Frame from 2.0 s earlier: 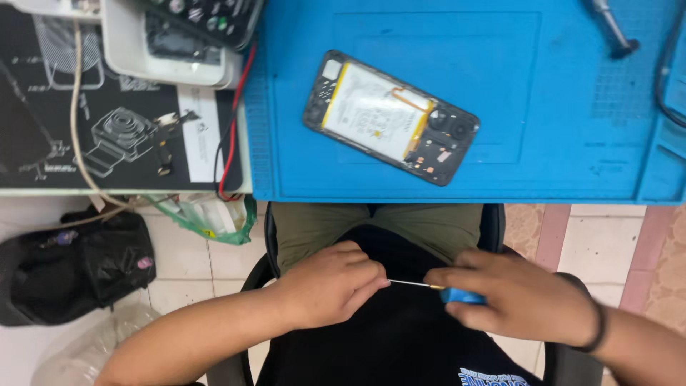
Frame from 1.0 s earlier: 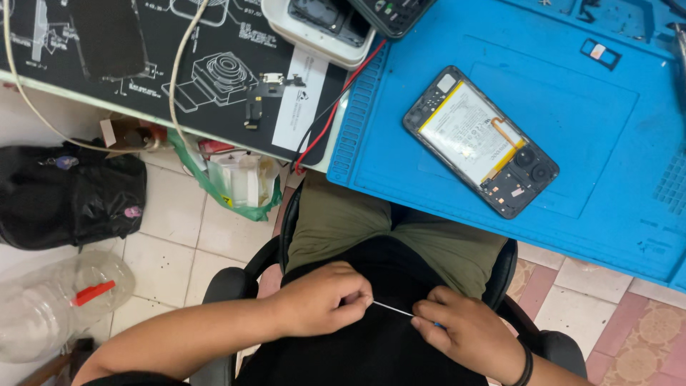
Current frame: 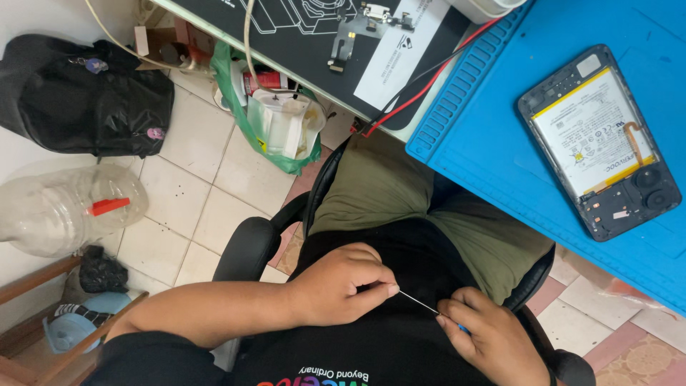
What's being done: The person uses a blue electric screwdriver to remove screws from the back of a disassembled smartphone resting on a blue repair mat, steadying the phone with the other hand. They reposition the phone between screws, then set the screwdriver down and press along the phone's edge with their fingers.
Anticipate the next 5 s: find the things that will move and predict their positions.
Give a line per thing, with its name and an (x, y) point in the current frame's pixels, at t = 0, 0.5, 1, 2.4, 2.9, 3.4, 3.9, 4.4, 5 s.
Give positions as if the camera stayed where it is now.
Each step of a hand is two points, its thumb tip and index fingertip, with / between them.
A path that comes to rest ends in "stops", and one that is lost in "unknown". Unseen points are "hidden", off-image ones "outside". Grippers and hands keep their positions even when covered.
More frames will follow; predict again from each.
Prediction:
blue electric screwdriver: (461, 327) (466, 324) (453, 326) (473, 321) (472, 316) (472, 319) (493, 325) (590, 311) (614, 316)
left hand: (392, 294)/(390, 291) (396, 302)/(401, 282) (384, 298)/(376, 295) (297, 49)/(274, 40) (291, 43)/(287, 44) (301, 59)/(291, 53) (299, 63)/(288, 60) (483, 265)/(495, 233) (567, 221)/(593, 183)
right hand: (441, 324)/(439, 310) (444, 320)/(442, 306) (432, 322)/(431, 308) (449, 312)/(448, 306) (446, 313)/(451, 304) (456, 334)/(452, 297) (480, 341)/(475, 283) (562, 328)/(601, 290) (592, 331)/(635, 288)

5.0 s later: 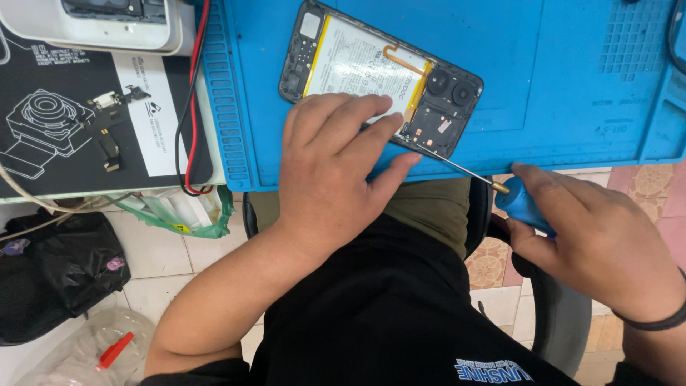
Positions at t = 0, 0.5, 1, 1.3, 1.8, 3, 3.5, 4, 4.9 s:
blue electric screwdriver: (523, 203) (515, 200) (513, 198) (502, 195) (500, 195) (496, 192) (505, 193) (498, 190) (516, 194)
left hand: (411, 159)/(397, 119) (408, 155)/(410, 121) (409, 156)/(410, 121) (412, 153)/(401, 98) (415, 156)/(403, 105) (418, 157)/(405, 110) stops
right hand: (517, 226)/(521, 168) (509, 223)/(509, 164) (509, 221)/(507, 166) (499, 216)/(501, 162) (495, 214)/(497, 160) (494, 210)/(493, 160) (502, 211)/(499, 158) (494, 209)/(493, 158) (515, 217)/(511, 160)

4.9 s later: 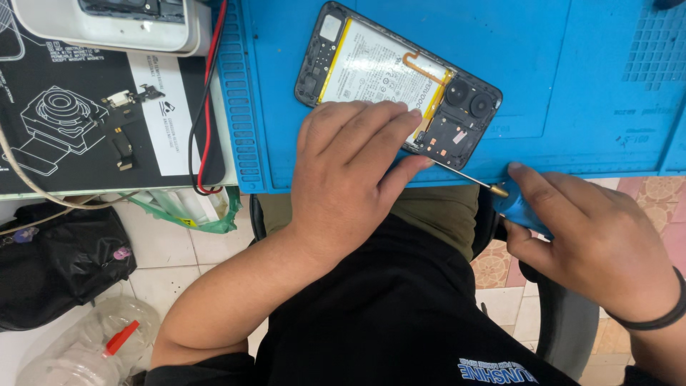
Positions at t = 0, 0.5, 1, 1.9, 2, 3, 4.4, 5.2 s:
blue electric screwdriver: (520, 205) (516, 204) (513, 198) (500, 197) (497, 197) (492, 198) (484, 194) (482, 194)
left hand: (427, 162)/(414, 115) (426, 162)/(413, 115) (426, 161)/(415, 110) (428, 165)/(410, 93) (426, 163)/(408, 89) (427, 164)/(403, 91) (400, 156)/(374, 55) (404, 154)/(369, 49)
right hand: (517, 227)/(516, 169) (513, 231)/(514, 168) (514, 222)/(514, 160) (495, 218)/(496, 160) (493, 218)/(495, 159) (481, 220)/(490, 159) (472, 218)/(484, 153) (468, 218)/(480, 153)

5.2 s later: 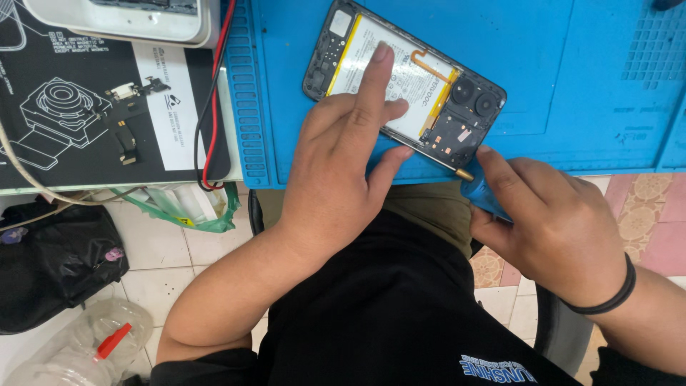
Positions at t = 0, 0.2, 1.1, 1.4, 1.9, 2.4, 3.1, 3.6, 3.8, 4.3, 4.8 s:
blue electric screwdriver: (485, 191) (486, 190) (497, 248) (451, 269) (489, 246) (476, 242) (560, 200) (534, 191) (521, 195) (503, 201) (497, 204)
opened smartphone with exposed battery: (404, 84) (404, 82) (397, 83) (397, 83) (397, 83) (397, 83) (397, 83) (397, 83) (389, 83) stops
left hand: (410, 151)/(382, 44) (410, 150)/(383, 43) (392, 253)/(395, 231) (367, 272)/(364, 266) (266, 240)/(264, 239) (182, 180)/(158, 167) (167, 168)/(160, 180) (381, 203)/(363, 146) (408, 167)/(393, 112) (414, 160)/(396, 115) (415, 162)/(402, 124)
right hand: (470, 214)/(483, 150) (474, 213)/(487, 148) (482, 286)/(457, 206) (437, 288)/(420, 255) (469, 261)/(459, 230) (466, 264)/(453, 233) (554, 229)/(546, 165) (521, 216)/(536, 161) (513, 221)/(526, 166) (496, 223)/(504, 170) (493, 230)/(496, 174)

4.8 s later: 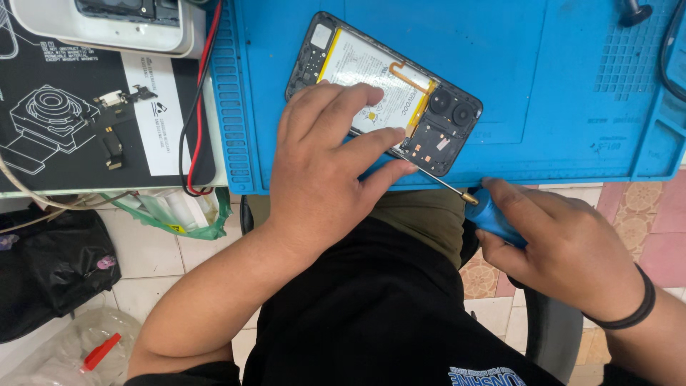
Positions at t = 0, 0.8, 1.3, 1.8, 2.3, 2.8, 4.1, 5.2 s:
blue electric screwdriver: (490, 213) (484, 217) (486, 217) (483, 221) (464, 239) (466, 240) (455, 239) (445, 226)
left hand: (409, 171)/(397, 135) (407, 170)/(395, 135) (394, 154)/(398, 134) (401, 151)/(394, 134) (397, 152)/(395, 133) (383, 143)/(389, 119) (400, 145)/(389, 125) (364, 169)/(373, 91)
right hand: (486, 238)/(488, 184) (475, 241)/(481, 183) (477, 239)/(481, 183) (477, 247)/(475, 185) (456, 261)/(463, 230) (457, 266)/(459, 212) (453, 260)/(444, 221) (438, 250)/(447, 223)

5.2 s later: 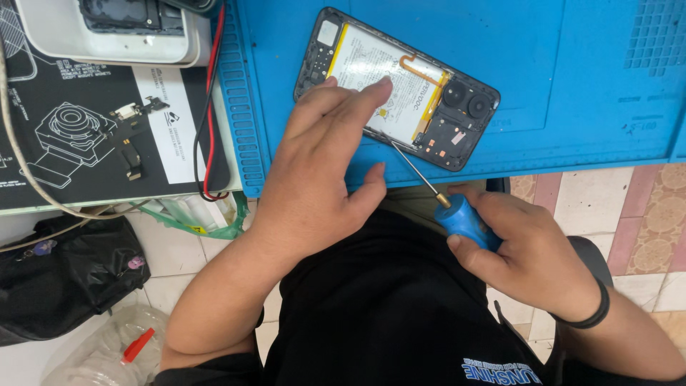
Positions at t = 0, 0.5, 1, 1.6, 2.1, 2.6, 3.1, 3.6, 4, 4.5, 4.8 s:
blue electric screwdriver: (463, 220) (473, 216) (459, 224) (491, 214) (471, 213) (475, 207) (482, 196) (478, 196) (478, 195) (485, 196) (478, 197)
left hand: (377, 167)/(384, 89) (390, 160)/(387, 90) (389, 123)/(396, 89) (374, 153)/(370, 95) (383, 150)/(378, 90) (377, 147)/(380, 88) (388, 149)/(378, 87) stops
right hand: (456, 244)/(465, 216) (466, 239)/(467, 185) (449, 251)/(450, 209) (481, 241)/(488, 186) (461, 238)/(471, 182) (471, 232)/(482, 174) (477, 218)/(480, 161) (477, 218)/(479, 163) (475, 219)/(477, 164) (478, 219)/(479, 163) (470, 220)/(472, 163)

